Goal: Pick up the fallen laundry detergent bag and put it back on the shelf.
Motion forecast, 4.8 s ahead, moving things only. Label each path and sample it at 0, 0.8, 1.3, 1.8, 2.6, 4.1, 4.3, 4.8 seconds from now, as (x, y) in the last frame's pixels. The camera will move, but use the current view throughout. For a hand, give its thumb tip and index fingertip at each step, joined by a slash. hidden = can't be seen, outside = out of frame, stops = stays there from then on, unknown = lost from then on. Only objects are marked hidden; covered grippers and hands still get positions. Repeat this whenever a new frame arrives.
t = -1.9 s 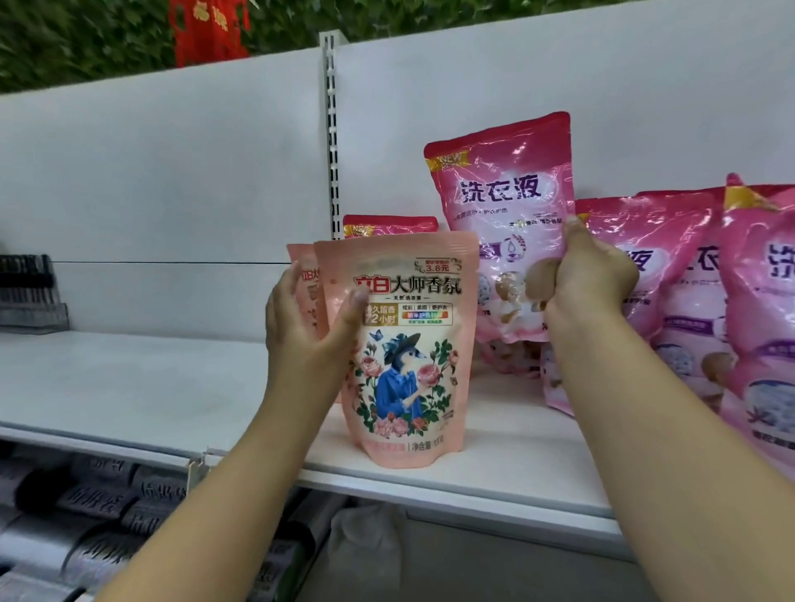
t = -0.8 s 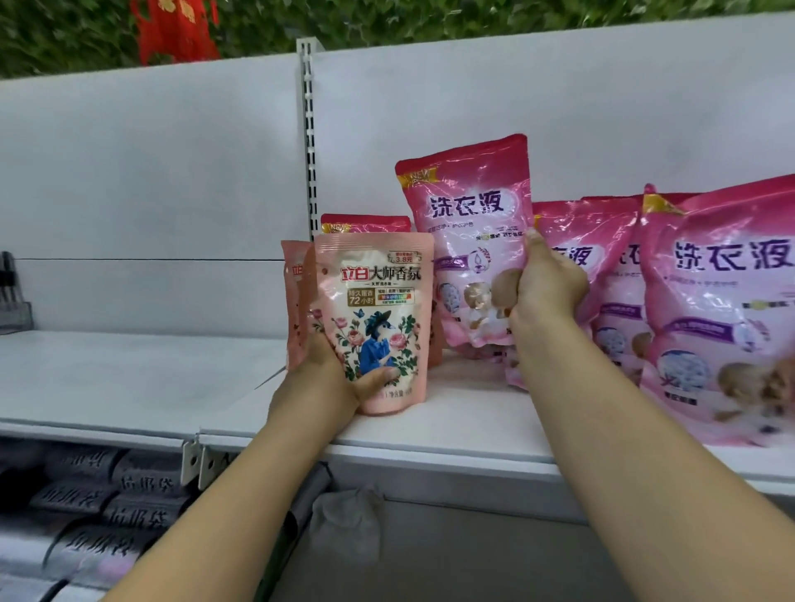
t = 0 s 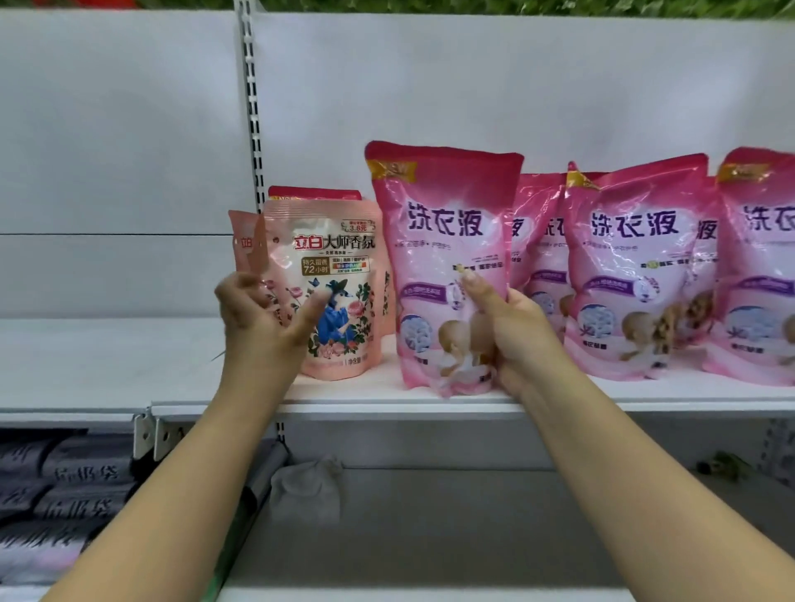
large pink detergent bag: (445, 267) (350, 264) (344, 265) (362, 266) (454, 264) stops
large pink detergent bag: (528, 242) (475, 260) (447, 260) (457, 260) hidden (389, 243) stops
bunch of peach floral detergent pouches: (323, 288) (276, 279) (276, 279) (276, 279) (276, 279) (295, 287) (307, 288) (300, 285)
left hand: (338, 285)/(262, 269) (377, 319)/(350, 294) (375, 321)/(352, 295) (387, 319)/(361, 304) (466, 328)/(454, 315) (270, 274)/(222, 245) (286, 259)/(239, 247) (277, 243)/(285, 257)
right hand: (451, 272)/(453, 289) (465, 271)/(478, 289) (445, 280)/(448, 285) (490, 238)/(496, 243) (467, 299)/(466, 304) (323, 289)/(374, 275) (317, 267)/(357, 271) (298, 269)/(335, 274)

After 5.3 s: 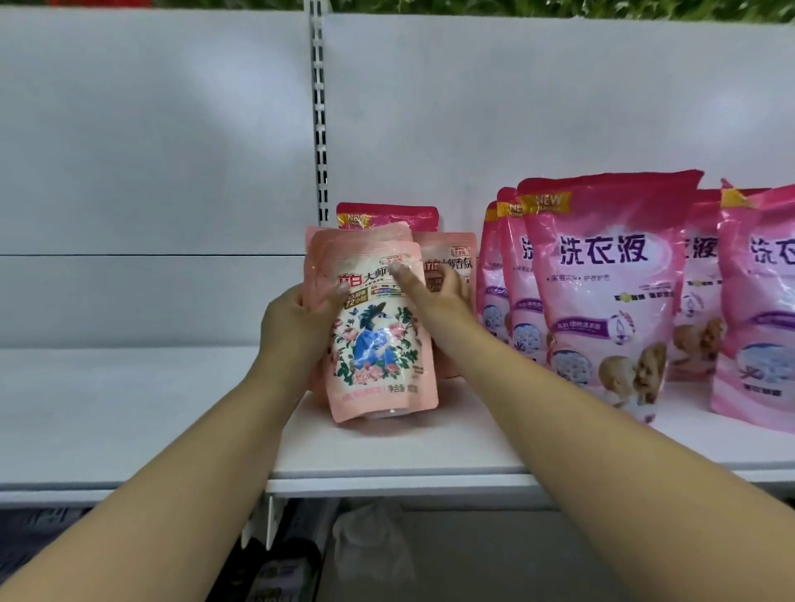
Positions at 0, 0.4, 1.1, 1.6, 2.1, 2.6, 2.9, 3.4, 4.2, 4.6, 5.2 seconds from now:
large pink detergent bag: (388, 217) (388, 217) (388, 217) (388, 217) (388, 217) (401, 231) (423, 272) (451, 262) (632, 275) (694, 318) (672, 316)
bunch of peach floral detergent pouches: (373, 325) (352, 321) (323, 324) (358, 329) (351, 325) (347, 325) (346, 325) (341, 322) (385, 317) (419, 325) (406, 312)
left hand: (346, 275)/(339, 293) (318, 276)/(320, 296) (302, 270)/(303, 294) (343, 285)/(329, 289) (314, 285)/(304, 290) (310, 283)/(297, 288) (308, 285)/(295, 286) (302, 283)/(294, 289) (349, 281)/(341, 281) (413, 289)/(337, 258) (679, 383)/(570, 236)
right hand: (395, 259)/(441, 258) (450, 239)/(463, 274) (387, 243)/(398, 258) (355, 253)/(384, 248) (436, 243)/(415, 279) (417, 228)/(411, 250) (428, 209)/(433, 193) (505, 166)/(505, 148) (725, 139)/(692, 130) outside (754, 274)/(704, 275)

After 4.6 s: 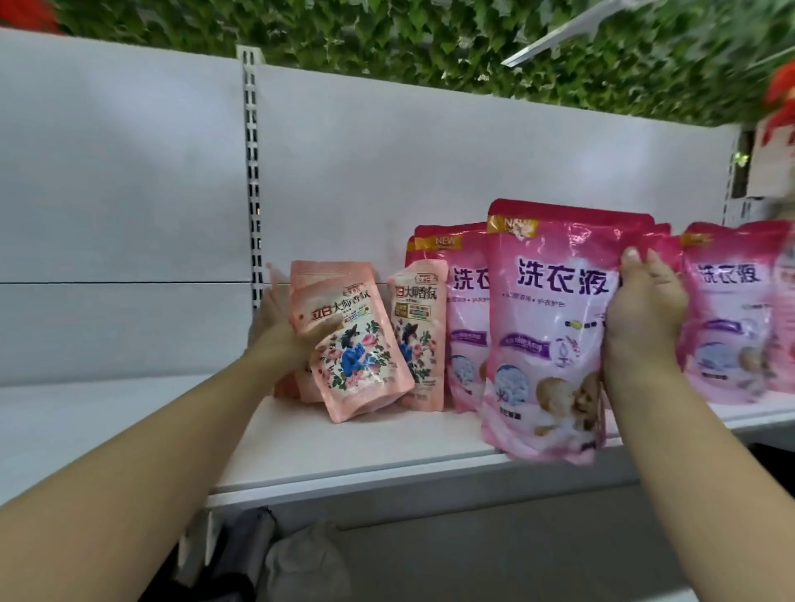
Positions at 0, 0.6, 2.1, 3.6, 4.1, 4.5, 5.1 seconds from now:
large pink detergent bag: (457, 317) (457, 317) (442, 313) (455, 303) (456, 308) (456, 305) (463, 305)
large pink detergent bag: (556, 329) (543, 328) (517, 320) (518, 317) (523, 319) (524, 318) (532, 316)
left hand: (344, 312)/(271, 285) (534, 374)/(465, 269) (481, 338)/(424, 299) (466, 289)/(500, 321) (435, 290)/(456, 313) (460, 281)/(463, 318) (516, 312)/(483, 297)
right hand: (630, 247)/(631, 234) (587, 296)/(564, 297) (567, 301)/(534, 352) (550, 304)/(549, 353) (558, 295)/(521, 311) (520, 312)/(521, 334) (534, 309)/(546, 335)

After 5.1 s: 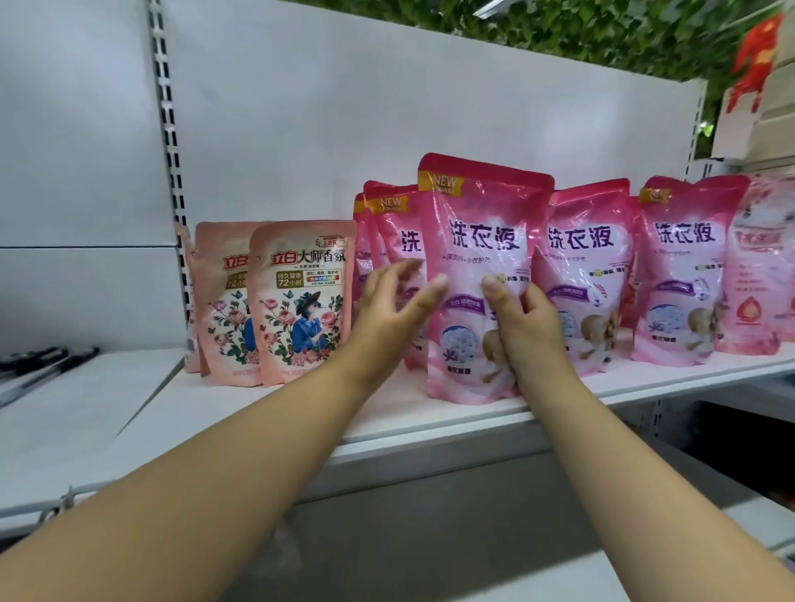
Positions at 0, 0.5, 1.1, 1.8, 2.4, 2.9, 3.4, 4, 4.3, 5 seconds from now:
bunch of peach floral detergent pouches: (280, 302) (280, 302) (279, 305) (265, 310) (200, 315) (171, 303) (172, 307) (182, 296) (204, 317) (166, 294)
peach floral detergent pouch: hidden hidden hidden hidden (272, 290) (272, 290) (276, 290) (316, 281) (321, 277) (283, 297)
peach floral detergent pouch: hidden hidden hidden hidden (322, 297) (336, 294) (351, 276) stops
left hand: (455, 273)/(428, 259) (477, 332)/(454, 340) (231, 236)/(194, 216) (224, 259)/(223, 267) (156, 257)/(159, 263) (110, 252)/(120, 263) (102, 249)/(115, 261) (145, 244)/(143, 253) (168, 255)/(165, 264) (107, 239)/(107, 249)
right hand: (482, 271)/(495, 299) (492, 276)/(496, 280) (298, 236)/(346, 227) (283, 228)/(284, 251) (297, 225)/(346, 234) (333, 242)/(354, 198) (239, 248)/(306, 231) (338, 228)/(316, 226) (348, 222)/(340, 207) (273, 274)/(297, 259)

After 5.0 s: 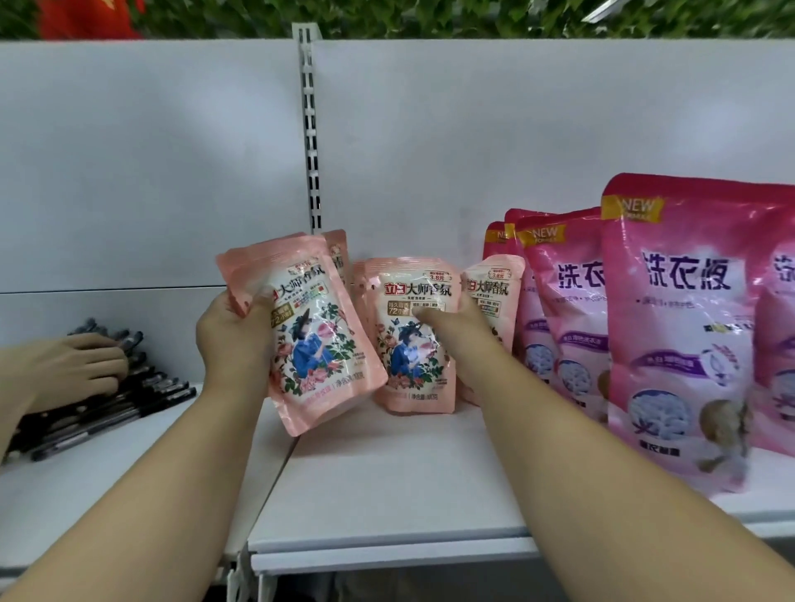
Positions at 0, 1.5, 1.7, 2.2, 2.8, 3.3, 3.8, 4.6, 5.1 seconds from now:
bunch of peach floral detergent pouches: (311, 331) (314, 330) (303, 325) (297, 323) (285, 312) (267, 302) (250, 293) (232, 291) (311, 295)
peach floral detergent pouch: (415, 335) (395, 329) (395, 329) (395, 329) (395, 329) hidden hidden hidden hidden
peach floral detergent pouch: (494, 310) (487, 323) (489, 322) (478, 316) (415, 335) (395, 330) (381, 329) (369, 333) (374, 336)
left hand: (267, 282)/(269, 292) (278, 280)/(276, 288) (266, 278)/(263, 286) (260, 278)/(259, 284) (250, 276)/(244, 276) (221, 267)/(220, 268) (204, 258)/(198, 260) (196, 258)/(190, 258) (267, 244)/(262, 255)
right hand: (406, 310)/(425, 293) (460, 283)/(504, 247) (459, 301)/(512, 263) (480, 313)/(474, 312) (412, 341)/(414, 333) (397, 320)/(401, 318) (382, 316)/(425, 321) (389, 275)/(429, 276) (383, 262)/(370, 270)

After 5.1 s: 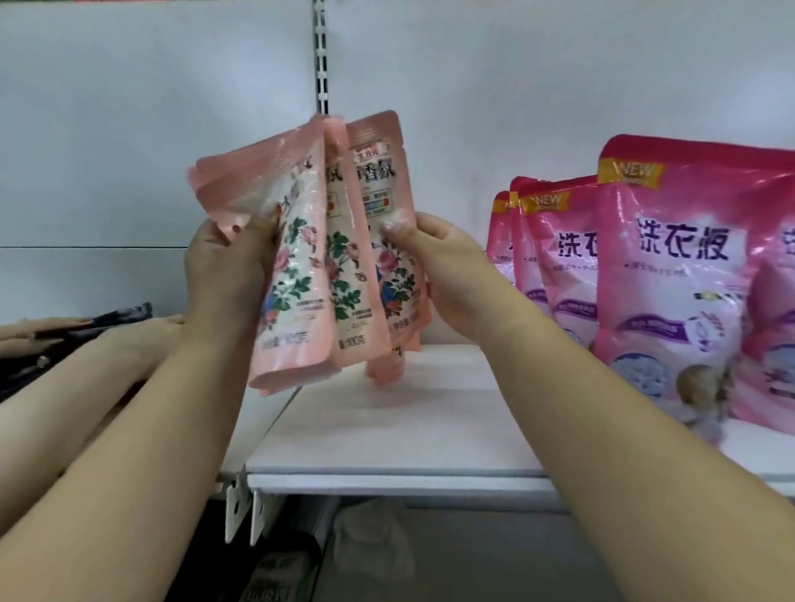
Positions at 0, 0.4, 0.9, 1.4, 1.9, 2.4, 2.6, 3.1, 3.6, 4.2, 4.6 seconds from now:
bunch of peach floral detergent pouches: (311, 251) (233, 220) (371, 316) (461, 319) (473, 319) (441, 316) (449, 313) (486, 309) stops
peach floral detergent pouch: (377, 302) (380, 304) hidden hidden hidden hidden hidden hidden (403, 289) stops
peach floral detergent pouch: hidden hidden hidden (337, 305) (341, 309) (337, 308) (342, 304) (358, 306) (344, 301) (316, 281) (333, 293)
left hand: (269, 200)/(264, 209) (189, 147)/(175, 167) (323, 248)/(321, 255) (355, 244)/(371, 264) (360, 235)/(362, 270) (383, 247)/(366, 270) (350, 238)/(347, 274) (368, 274)/(358, 278) (350, 263)/(338, 280) (314, 248)/(323, 269) (334, 261)/(335, 278)
right hand: (381, 223)/(369, 230) (395, 269)/(370, 319) (435, 202)/(400, 219) (478, 301)/(490, 286) (474, 296)/(503, 261) (427, 275)/(446, 282) (444, 273)/(452, 267) (490, 265)/(497, 264) stops

